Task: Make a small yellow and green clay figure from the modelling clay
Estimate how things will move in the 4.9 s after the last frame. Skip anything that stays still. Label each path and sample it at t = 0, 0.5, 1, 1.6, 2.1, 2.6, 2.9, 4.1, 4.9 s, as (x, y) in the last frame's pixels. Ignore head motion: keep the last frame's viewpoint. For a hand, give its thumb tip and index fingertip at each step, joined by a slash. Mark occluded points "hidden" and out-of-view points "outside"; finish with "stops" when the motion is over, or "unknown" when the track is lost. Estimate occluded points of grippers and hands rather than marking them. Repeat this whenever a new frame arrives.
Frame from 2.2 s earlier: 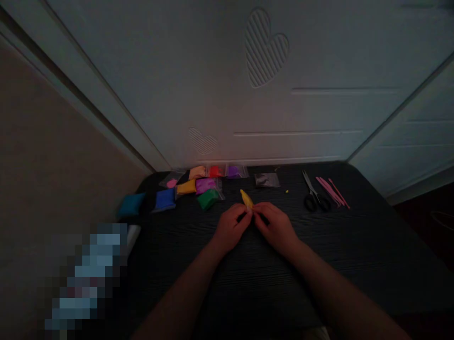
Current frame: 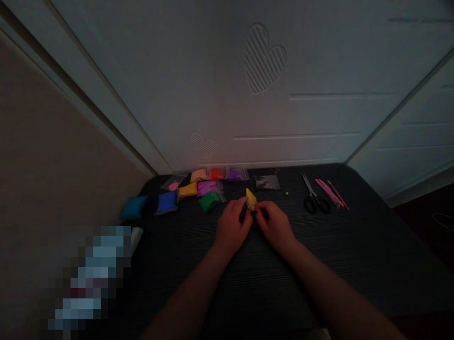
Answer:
bag of bright yellow clay: (251, 199) (251, 203) (252, 211) (250, 216) (252, 218) (250, 217) (250, 219) (249, 217) (240, 206)
left hand: (249, 213)/(250, 200) (253, 218)/(256, 205) (257, 222)/(253, 200) (257, 225)/(255, 208) (258, 228)/(255, 210) (256, 226)/(255, 210) (257, 228)/(255, 211) (256, 224)/(254, 210) (245, 212)/(241, 201)
right hand: (260, 213)/(255, 208) (264, 211)/(259, 207) (264, 210)/(266, 208) (261, 219)/(256, 211) (260, 219)/(257, 217) (260, 219)/(257, 218) (260, 220)/(258, 219) (265, 215)/(260, 209) (281, 200)/(277, 197)

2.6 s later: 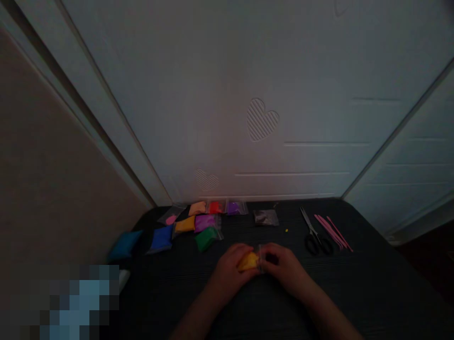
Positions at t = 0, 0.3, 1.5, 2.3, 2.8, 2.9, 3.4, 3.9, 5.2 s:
bag of bright yellow clay: (250, 261) (250, 263) (249, 261) (239, 246) stops
left hand: (257, 272)/(255, 251) (257, 275)/(255, 252) (256, 270)/(254, 251) (245, 254)/(241, 240) (244, 252)/(238, 238) stops
right hand: (260, 263)/(258, 261) (261, 264)/(259, 263) (266, 259)/(261, 250) (282, 241)/(278, 237) (282, 241)/(280, 242) (283, 242)/(283, 244) (283, 243)/(278, 238) (286, 239)/(283, 240) (265, 258)/(264, 255)

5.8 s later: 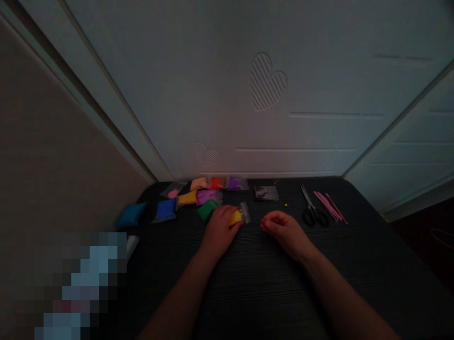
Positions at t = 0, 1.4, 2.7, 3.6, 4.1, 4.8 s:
small piece of yellow clay: hidden hidden (256, 223) (259, 229) (266, 221) (273, 213)
left hand: (240, 222)/(239, 209) (252, 231)/(256, 221) (249, 226)/(251, 220) (255, 234)/(257, 233) (251, 229)/(253, 227) (250, 228)/(251, 226)
right hand: (267, 224)/(266, 219) (260, 227)/(257, 228) (261, 225)/(257, 226) (259, 233)/(257, 234) (270, 219)/(267, 222) (276, 213)/(274, 215)

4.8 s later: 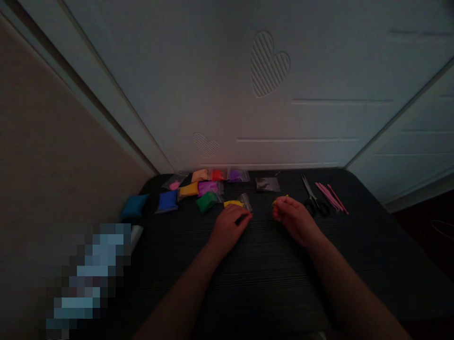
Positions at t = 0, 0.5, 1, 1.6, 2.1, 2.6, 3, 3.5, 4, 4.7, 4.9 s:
small piece of yellow clay: (274, 203) (261, 216) (268, 206) (270, 210) (259, 216) (259, 219) (260, 221) (262, 211) (259, 217) (255, 226) (254, 229)
left hand: (251, 218)/(252, 216) (255, 223)/(257, 222) (249, 216)/(250, 215) (248, 215)/(248, 213) (249, 214)/(250, 212) (253, 222)/(257, 220) (254, 224)/(258, 224) (249, 218)/(252, 217) (248, 216)/(250, 213) (243, 210)/(241, 211) (242, 209)/(240, 202)
right hand: (277, 203)/(275, 206) (261, 219)/(260, 221) (275, 204)/(270, 208) (273, 210)/(275, 207) (264, 213)/(260, 210) (257, 220)/(251, 217) (260, 218)/(258, 217) (267, 210)/(263, 207) (268, 213)/(270, 209) (255, 226)/(256, 220) (260, 219)/(257, 216)

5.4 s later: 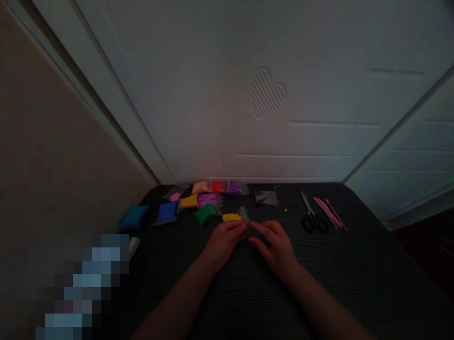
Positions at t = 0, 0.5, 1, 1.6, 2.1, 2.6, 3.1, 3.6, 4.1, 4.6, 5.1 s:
bag of bright yellow clay: (233, 217) (233, 217) (233, 217) (239, 221) (226, 231) (221, 243) (229, 263) (231, 254) (235, 259) (230, 258) (240, 239)
left hand: (246, 227)/(248, 226) (241, 220)/(259, 229) (248, 230)/(242, 206) (251, 229)/(243, 209) (229, 217)/(238, 215) (223, 214)/(243, 234) (242, 231)/(253, 256) (240, 225)/(252, 249) (244, 228)/(256, 253) (240, 225)/(255, 248) (242, 225)/(246, 220)
right hand: (255, 240)/(252, 224) (260, 235)/(253, 226) (266, 222)/(264, 222) (265, 220)/(261, 220) (265, 215)/(261, 213) (259, 220)/(259, 217) (242, 250)/(238, 252) (253, 237)/(250, 227) (252, 235)/(248, 234) (249, 247)/(239, 256) (256, 228)/(251, 219)

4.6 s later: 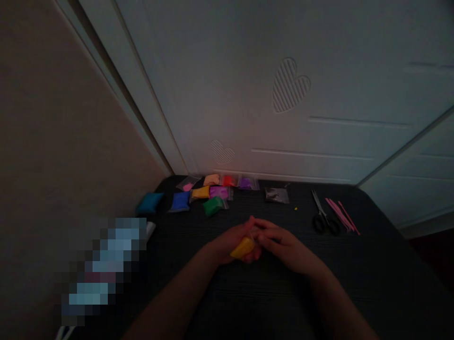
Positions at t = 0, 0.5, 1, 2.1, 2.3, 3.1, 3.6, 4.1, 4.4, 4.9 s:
bag of bright yellow clay: (244, 247) (253, 231) (253, 232) (252, 208) (242, 198) stops
small piece of yellow clay: (263, 237) (263, 237) (263, 237) (263, 237) (263, 237) (264, 224) hidden hidden hidden hidden
left hand: (253, 217)/(267, 241) (254, 218)/(258, 213) (255, 219)/(257, 220) (247, 211)/(243, 200) (244, 208)/(234, 193) (234, 207)/(234, 197) (229, 209)/(222, 197) (228, 204)/(219, 192) (228, 203)/(219, 191) (226, 201)/(216, 189)
right hand: (263, 239)/(252, 247) (270, 221)/(264, 212) (265, 224)/(263, 227) (272, 213)/(267, 207) (268, 217)/(266, 211) (262, 225)/(262, 221) (263, 223)/(264, 224) (266, 222)/(264, 227) stops

